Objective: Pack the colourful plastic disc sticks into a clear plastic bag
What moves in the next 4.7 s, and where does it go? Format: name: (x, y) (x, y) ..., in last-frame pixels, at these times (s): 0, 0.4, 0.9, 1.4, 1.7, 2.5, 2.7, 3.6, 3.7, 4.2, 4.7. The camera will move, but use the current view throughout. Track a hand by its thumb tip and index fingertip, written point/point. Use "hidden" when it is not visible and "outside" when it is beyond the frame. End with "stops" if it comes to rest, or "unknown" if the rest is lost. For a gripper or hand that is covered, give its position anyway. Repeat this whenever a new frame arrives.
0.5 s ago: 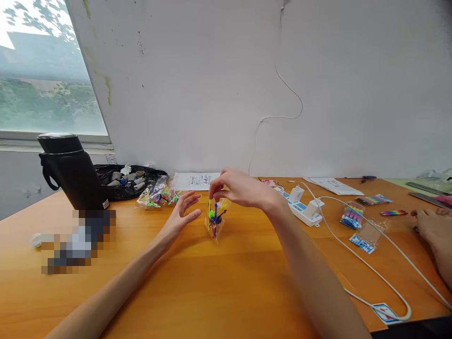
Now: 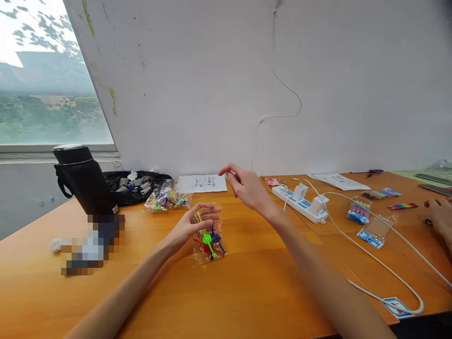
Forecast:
clear bag of colourful disc sticks: (209, 242) (210, 252) (220, 241) (215, 241) (214, 240) (219, 233) (217, 233) (254, 191) stops
left hand: (214, 220)/(215, 209) (216, 220)/(221, 218) (209, 212)/(212, 211) (204, 209)/(208, 213) (205, 208)/(206, 205) (219, 227)/(218, 214) (218, 226)/(217, 214) (208, 218)/(209, 216) (209, 220)/(210, 218) (210, 222)/(212, 220) (186, 208)/(191, 203)
right hand: (229, 175)/(220, 179) (223, 218)/(221, 213) (230, 211)/(226, 209) (232, 209)/(227, 216) (230, 210)/(233, 212) (233, 206)/(229, 206) (230, 209)/(226, 201) (254, 198)/(257, 192) (260, 198)/(262, 192) (262, 199)/(266, 190) (263, 198)/(263, 189)

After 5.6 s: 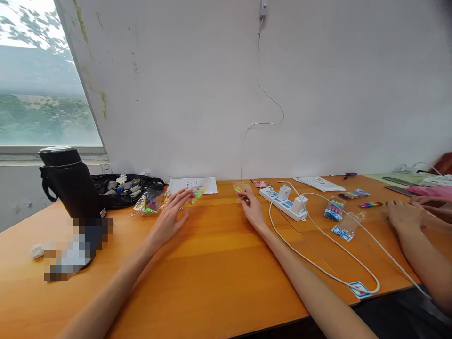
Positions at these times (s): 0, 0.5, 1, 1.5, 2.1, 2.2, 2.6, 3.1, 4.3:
clear bag of colourful disc sticks: (189, 194) (207, 211) (200, 209) (202, 217) (204, 211) (203, 213) (198, 216) (197, 225) (202, 220)
left hand: (189, 209)/(196, 194) (198, 210)/(202, 208) (192, 205)/(197, 201) (191, 206)/(199, 201) (190, 204)/(200, 199) (186, 202)/(196, 197) (184, 201)/(194, 196) (190, 205)/(200, 200) (190, 204)/(198, 198)
right hand: (243, 199)/(238, 195) (224, 207)/(223, 204) (218, 209)/(218, 196) (219, 206)/(218, 201) (224, 200)/(231, 200) (228, 198)/(231, 202) (217, 215)/(214, 212) (212, 228)/(208, 223) (211, 221)/(207, 213)

